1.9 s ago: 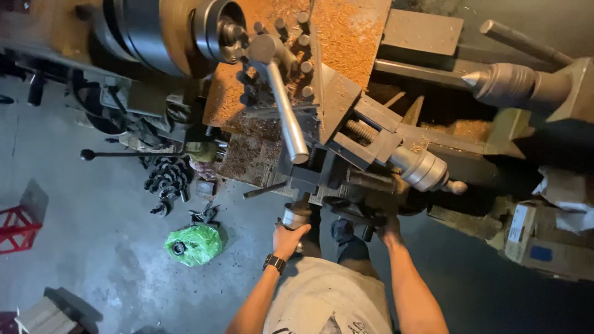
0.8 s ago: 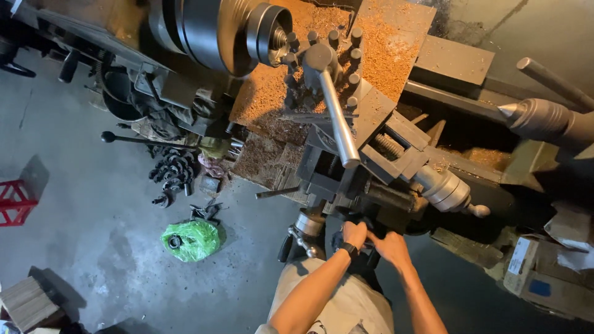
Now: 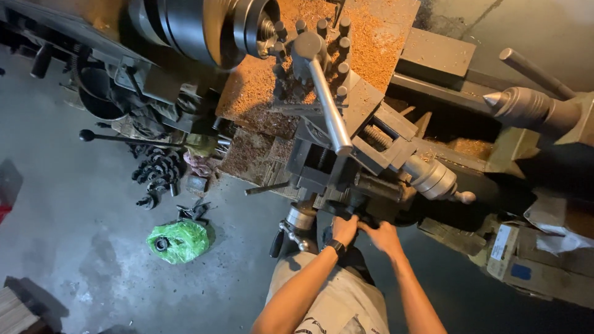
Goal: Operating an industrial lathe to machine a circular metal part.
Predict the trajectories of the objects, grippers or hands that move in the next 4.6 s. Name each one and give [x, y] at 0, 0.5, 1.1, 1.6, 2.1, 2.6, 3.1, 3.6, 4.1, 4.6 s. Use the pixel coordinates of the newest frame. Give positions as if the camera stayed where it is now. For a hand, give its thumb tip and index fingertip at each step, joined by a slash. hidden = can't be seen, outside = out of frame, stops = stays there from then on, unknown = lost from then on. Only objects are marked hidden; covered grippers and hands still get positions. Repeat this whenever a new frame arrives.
black carriage handwheel: [356, 215] [363, 220] [357, 216] [356, 221] [353, 218] [355, 216] [356, 214] [349, 215] [343, 211] [342, 210]
left hand: [354, 215]/[339, 218] [345, 212]/[347, 218] [359, 215]/[333, 207] [340, 211]/[338, 214] [349, 212]/[340, 208] [355, 216]/[338, 209] [341, 207]/[338, 210] [330, 226]/[329, 217] [291, 224]/[277, 211] [300, 233]/[281, 213]
right hand: [359, 224]/[368, 226] [376, 232]/[377, 229] [363, 226]/[375, 225] [369, 230]/[379, 222] [362, 228]/[372, 222] [360, 224]/[375, 229] [368, 225]/[378, 212] [355, 222]/[371, 228] [345, 218]/[371, 230] [336, 213]/[361, 222]

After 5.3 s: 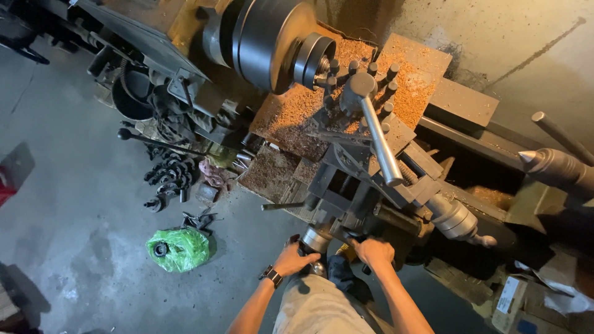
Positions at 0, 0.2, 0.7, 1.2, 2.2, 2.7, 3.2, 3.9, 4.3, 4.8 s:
black carriage handwheel: [360, 240] [361, 240] [361, 241] [361, 242] [366, 251] [370, 253] [364, 246] stops
left hand: [318, 258]/[307, 245] [319, 258]/[308, 243] [327, 255]/[315, 240] [329, 256]/[318, 247] [360, 255]/[358, 237] [366, 262]/[353, 254] [364, 259]/[359, 256] [362, 254]/[348, 248] [367, 260]/[359, 256] [362, 258]/[353, 252]
right hand: [351, 239]/[368, 253] [349, 238]/[364, 251] [347, 239]/[360, 245] [346, 241]/[355, 247] [391, 261]/[388, 263] [394, 261]/[392, 254] [382, 252]/[380, 255] [383, 249]/[380, 244] [376, 257]/[375, 253] [377, 250]/[372, 245]

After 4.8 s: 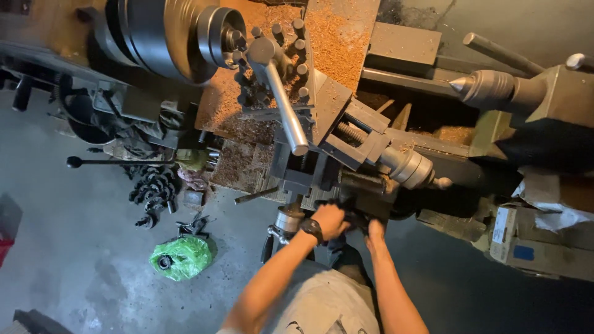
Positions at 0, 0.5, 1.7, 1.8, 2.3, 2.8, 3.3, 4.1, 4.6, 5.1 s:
left hand: [348, 225]/[339, 222] [348, 225]/[335, 221] [343, 221]/[328, 219] [344, 221]/[330, 218] [351, 224]/[340, 220] [346, 225]/[336, 221] [343, 225]/[332, 223] [361, 232]/[353, 220] [287, 251]/[275, 223] [290, 252]/[268, 222]
right hand: [372, 212]/[367, 209] [374, 213]/[368, 210] [377, 208]/[371, 206] [377, 208]/[372, 207] [369, 213]/[369, 221] [374, 214]/[373, 213] [379, 210]/[373, 208] [374, 211]/[368, 214] [368, 231]/[369, 229] [358, 230]/[363, 222]

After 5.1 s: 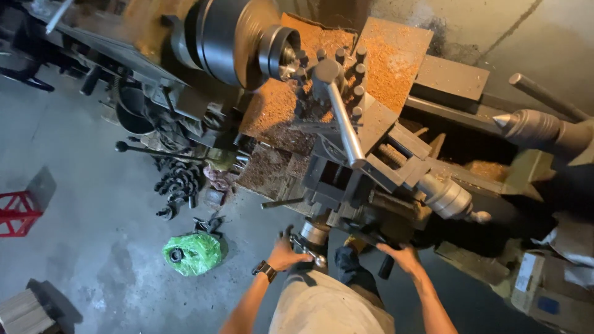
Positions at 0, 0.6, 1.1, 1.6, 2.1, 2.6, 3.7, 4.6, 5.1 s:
left hand: [312, 257]/[293, 225] [375, 234]/[367, 244] [364, 230]/[365, 234] [364, 231]/[357, 232] [372, 233]/[359, 227] [362, 227]/[361, 229] [372, 231]/[366, 231] [366, 230]/[354, 228] [371, 232]/[360, 229]
right hand: [380, 247]/[385, 239] [375, 243]/[389, 250] [386, 248]/[398, 240] [389, 249]/[394, 242] [381, 248]/[393, 245] [391, 252]/[397, 250] [387, 247]/[394, 247] stops

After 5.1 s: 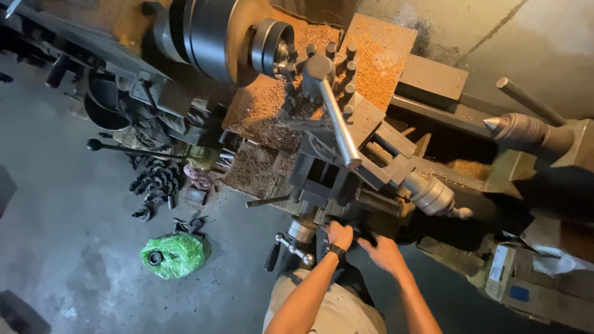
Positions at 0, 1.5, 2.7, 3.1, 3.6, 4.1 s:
left hand: [347, 226]/[337, 223] [286, 235]/[272, 222] [300, 254]/[294, 239] [301, 251]/[287, 233] [301, 252]/[293, 232] [301, 253]/[296, 239]
right hand: [359, 240]/[370, 239] [345, 231]/[369, 241] [334, 229]/[355, 236] [334, 227]/[357, 237] [333, 226]/[354, 238] [333, 226]/[352, 236]

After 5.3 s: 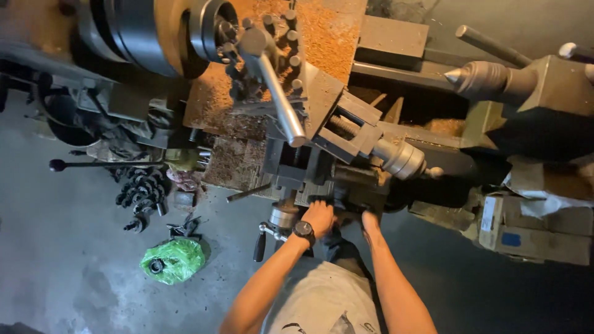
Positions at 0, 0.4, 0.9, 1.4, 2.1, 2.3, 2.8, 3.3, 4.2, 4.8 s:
left hand: [336, 219]/[330, 207] [343, 224]/[332, 220] [347, 222]/[337, 217] [344, 217]/[342, 213] [340, 220]/[326, 217] [341, 222]/[328, 218] [345, 220]/[336, 219] [344, 219]/[341, 217] [337, 222]/[324, 217] [341, 223]/[334, 221]
right hand: [362, 209]/[357, 203] [365, 210]/[363, 203] [360, 208]/[358, 214] [359, 209]/[356, 210] [362, 208]/[358, 204] [362, 209]/[356, 206] [360, 212]/[355, 213] [357, 212]/[351, 212] [365, 214]/[361, 212] [354, 213]/[354, 216]

